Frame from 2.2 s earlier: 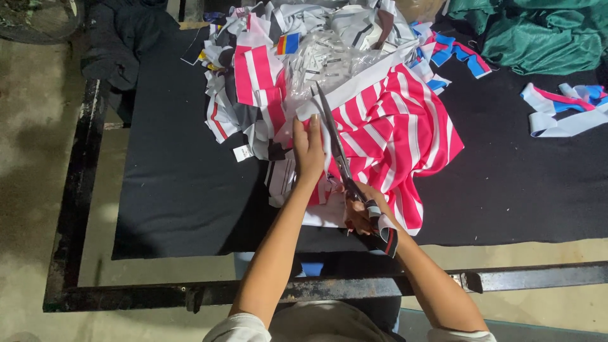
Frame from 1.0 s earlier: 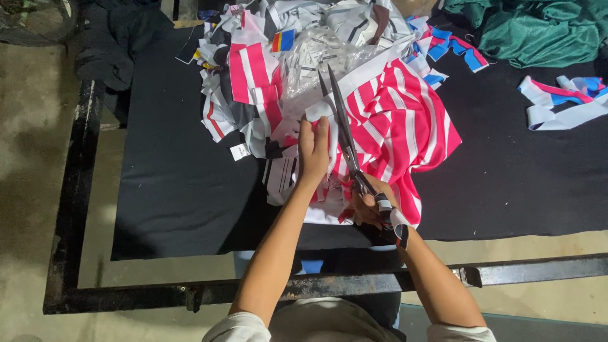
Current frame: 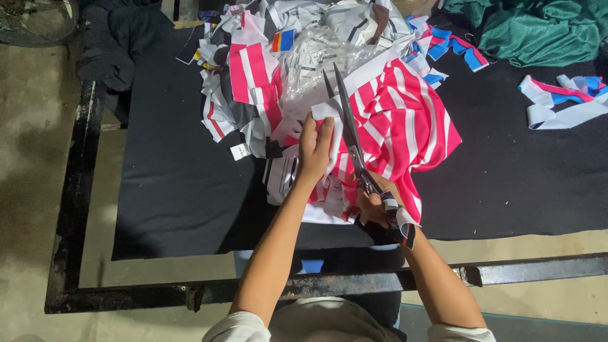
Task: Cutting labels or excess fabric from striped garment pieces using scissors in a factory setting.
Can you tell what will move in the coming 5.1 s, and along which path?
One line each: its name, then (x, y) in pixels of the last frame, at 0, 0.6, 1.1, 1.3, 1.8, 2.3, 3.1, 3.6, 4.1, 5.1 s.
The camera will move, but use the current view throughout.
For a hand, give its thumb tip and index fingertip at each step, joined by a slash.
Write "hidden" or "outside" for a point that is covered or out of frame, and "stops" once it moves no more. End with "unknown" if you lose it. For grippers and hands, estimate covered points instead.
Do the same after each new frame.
large tailor's scissors: (355, 157) (356, 157) (355, 157) (355, 157) (358, 154) (419, 140) (469, 155) (472, 167) stops
pink and white striped fabric panel: (394, 143) (397, 143) (395, 143) (395, 143) (395, 143) (398, 157) stops
pink and white fabric strip: hidden hidden hidden hidden (328, 151) (314, 162) (310, 162) (326, 160) (379, 145) (372, 139)
left hand: (330, 120)/(333, 114) (329, 120)/(333, 114) (327, 120)/(332, 116) (328, 120)/(333, 116) (328, 120)/(331, 114) (321, 118)/(328, 116) (314, 110)/(321, 109) (326, 120)/(316, 81) (372, 162)/(368, 101) (356, 170)/(354, 156)
right hand: (354, 191)/(357, 195) (356, 195)/(359, 198) (358, 198)/(359, 201) (357, 197)/(357, 199) (360, 189)/(358, 193) (408, 184)/(429, 150) (448, 177)/(460, 173) (328, 165)/(336, 170) (418, 99)/(413, 114) (401, 103)/(403, 101)

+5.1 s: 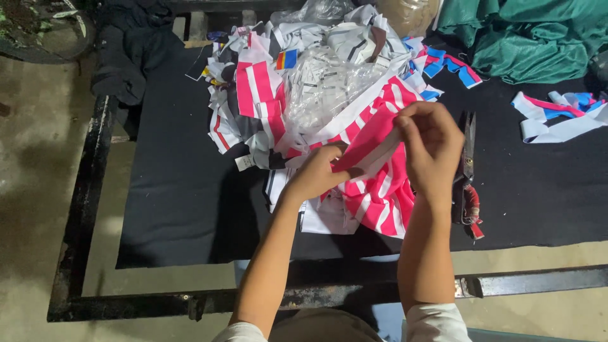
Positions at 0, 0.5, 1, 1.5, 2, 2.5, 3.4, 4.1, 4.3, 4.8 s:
pink and white striped fabric panel: (382, 176) (382, 176) (382, 176) (382, 176) (382, 176) (387, 156) (388, 168) (374, 174) (338, 180) (344, 162)
pink and white fabric strip: (371, 147) (403, 145) (334, 168) (270, 121) (254, 86) stops
left hand: (356, 177)/(354, 164) (365, 184)/(372, 169) (350, 165)/(350, 153) (277, 101)/(271, 99) (294, 117)/(283, 106) (320, 152)/(308, 135) (341, 169)/(341, 150) (281, 146)/(282, 137) (235, 152)/(230, 147) (283, 134)/(281, 127)
right hand: (397, 114)/(399, 112) (478, 102)/(470, 96) (391, 132)/(401, 111) (397, 134)/(400, 115) (402, 133)/(407, 115) (378, 144)/(384, 129) (382, 121)/(399, 101) (380, 160)/(387, 138) (395, 167)/(397, 147) (412, 160)/(399, 133)

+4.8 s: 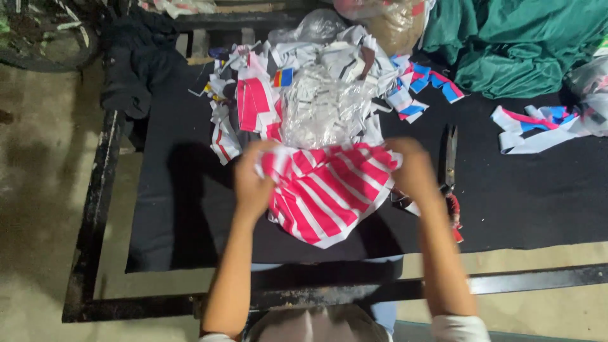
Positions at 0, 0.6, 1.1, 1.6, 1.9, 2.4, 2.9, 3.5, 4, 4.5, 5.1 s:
pink and white striped fabric panel: (325, 188) (335, 180) (333, 189) (384, 175) (360, 144) (356, 129) (359, 122) (364, 124) (366, 132) (367, 133) (362, 128)
left hand: (277, 154)/(276, 147) (292, 199)/(300, 184) (260, 210)/(253, 202) (277, 188)/(280, 175) (277, 82)/(263, 67) (284, 159)/(267, 140) (304, 180)/(289, 154) (316, 211)/(320, 205) (324, 214)/(325, 213) (324, 214)/(327, 208) (323, 212)/(325, 212)
right hand: (395, 173)/(383, 149) (318, 221)/(322, 208) (472, 150)/(453, 150) unknown

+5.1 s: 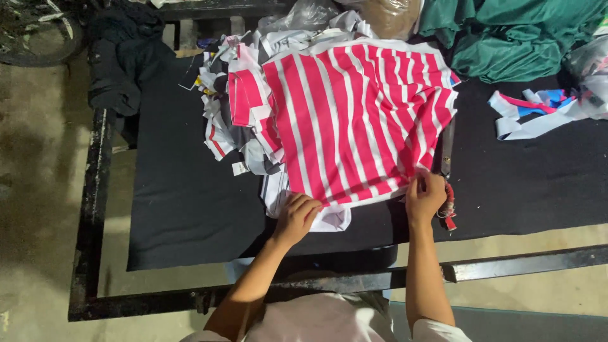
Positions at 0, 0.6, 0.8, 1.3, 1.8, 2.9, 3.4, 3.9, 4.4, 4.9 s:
pink and white striped fabric panel: (356, 123) (357, 124) (356, 123) (351, 123) (350, 129) (339, 118) (344, 126) (348, 126) (358, 127) (359, 121)
left hand: (320, 208)/(322, 208) (320, 210)/(310, 207) (322, 210)/(311, 206) (325, 217)/(320, 217) (323, 217)/(320, 216) (317, 212)/(317, 210) (321, 214)/(322, 209) (326, 206)/(329, 198) (290, 107)/(279, 98) (291, 58)/(288, 52)
right hand: (416, 176)/(421, 168) (395, 185)/(402, 178) (384, 185)/(391, 178) (377, 197)/(378, 187) (403, 164)/(421, 163) (421, 81)/(419, 76) (402, 144)/(413, 142) (376, 166)/(378, 160) (371, 168)/(380, 149) (354, 206)/(347, 196)

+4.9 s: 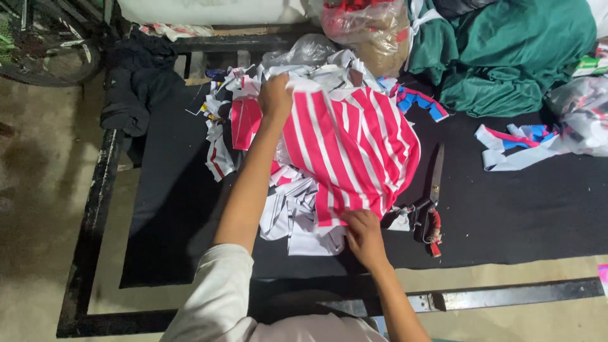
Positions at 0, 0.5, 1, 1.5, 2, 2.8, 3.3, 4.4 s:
pink and white striped fabric panel: (351, 150) (349, 160) (345, 167) (351, 163) (376, 172) (363, 134) (348, 154) (351, 148)
left hand: (290, 92)/(288, 86) (316, 166)/(303, 183) (316, 174)/(302, 173) (310, 155)/(314, 154) (316, 139)/(313, 151) (320, 53)/(319, 48) (292, 185)/(285, 176) (312, 177)/(315, 177)
right hand: (346, 231)/(339, 221) (350, 239)/(339, 228) (345, 254)/(331, 249) (408, 247)/(400, 243) (468, 257)/(455, 251) (350, 221)/(347, 197) (322, 235)/(316, 213) (360, 172)/(373, 153)

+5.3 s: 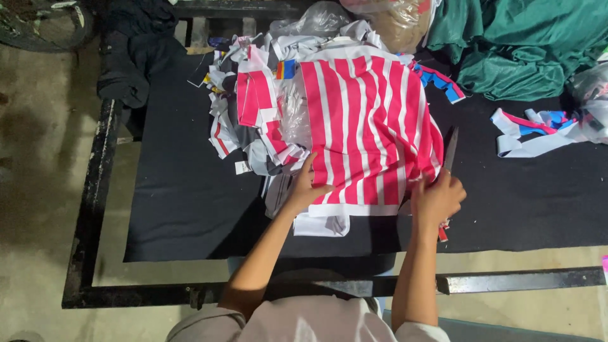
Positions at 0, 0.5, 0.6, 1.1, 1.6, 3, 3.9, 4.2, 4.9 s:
large tailor's scissors: (447, 173) (444, 185) (445, 185) (440, 188) (446, 185) stops
pink and white striped fabric panel: (369, 133) (367, 140) (369, 134) (368, 140) (369, 131) (371, 80) (354, 98) (359, 104) (374, 122)
left hand: (333, 191)/(313, 152) (332, 202)/(314, 168) (330, 204)/(310, 174) (335, 203)/(333, 201) (319, 179)/(318, 179) (265, 30)/(283, 52) (298, 150)/(294, 148) (316, 156)/(314, 158) (332, 182)/(330, 186)
right hand: (421, 179)/(444, 170) (421, 206)/(438, 204) (424, 205)/(434, 207) (425, 204)/(428, 208) (393, 193)/(414, 185) (478, 79)/(468, 72) (404, 141)/(419, 124) (428, 135)/(443, 139) (441, 198)/(452, 201)

